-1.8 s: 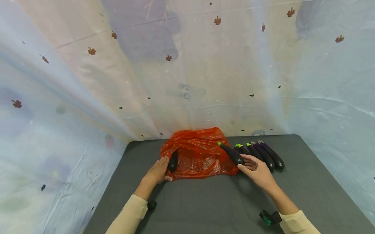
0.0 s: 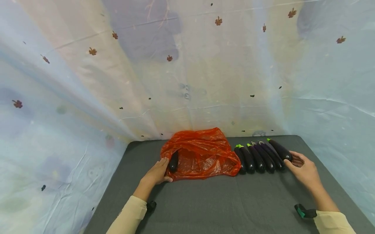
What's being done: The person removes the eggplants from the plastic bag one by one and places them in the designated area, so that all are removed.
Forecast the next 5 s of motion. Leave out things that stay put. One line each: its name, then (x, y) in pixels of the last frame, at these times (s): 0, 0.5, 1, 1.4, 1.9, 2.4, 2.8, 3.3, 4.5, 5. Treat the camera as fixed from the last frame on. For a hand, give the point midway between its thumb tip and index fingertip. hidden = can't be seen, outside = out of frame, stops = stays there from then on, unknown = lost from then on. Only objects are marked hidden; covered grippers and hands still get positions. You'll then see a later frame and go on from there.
right hand: (286, 157) (291, 159) (290, 160) (291, 162) (290, 164) (291, 164) (292, 161) (282, 158) (248, 158) (233, 156)

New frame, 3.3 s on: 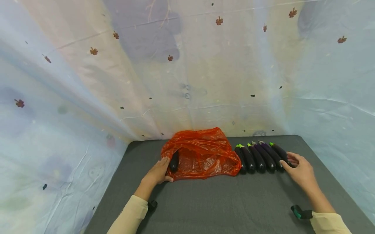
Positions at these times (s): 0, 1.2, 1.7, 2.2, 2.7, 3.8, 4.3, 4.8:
right hand: (283, 158) (248, 157) (233, 156) (217, 159) (202, 162) (179, 166) (175, 166) (173, 167)

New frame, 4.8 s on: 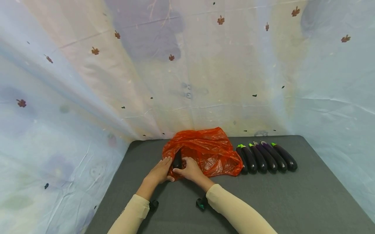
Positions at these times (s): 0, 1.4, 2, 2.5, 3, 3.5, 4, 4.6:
dark purple eggplant with yellow-green stem: (178, 160) (180, 162) (187, 162) (193, 163) (201, 163) (210, 163) (219, 163) (231, 161)
right hand: (174, 166) (179, 167) (187, 165) (196, 166) (206, 166) (216, 167) (227, 168) (239, 166)

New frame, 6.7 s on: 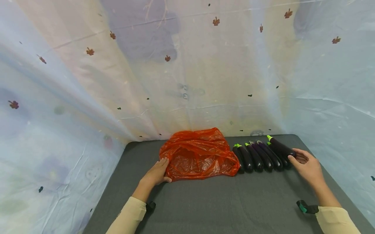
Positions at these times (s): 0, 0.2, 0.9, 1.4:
dark purple eggplant with yellow-green stem: (282, 148) (285, 147) (290, 150) (289, 153)
right hand: (289, 154) (293, 154) (299, 157) (298, 160)

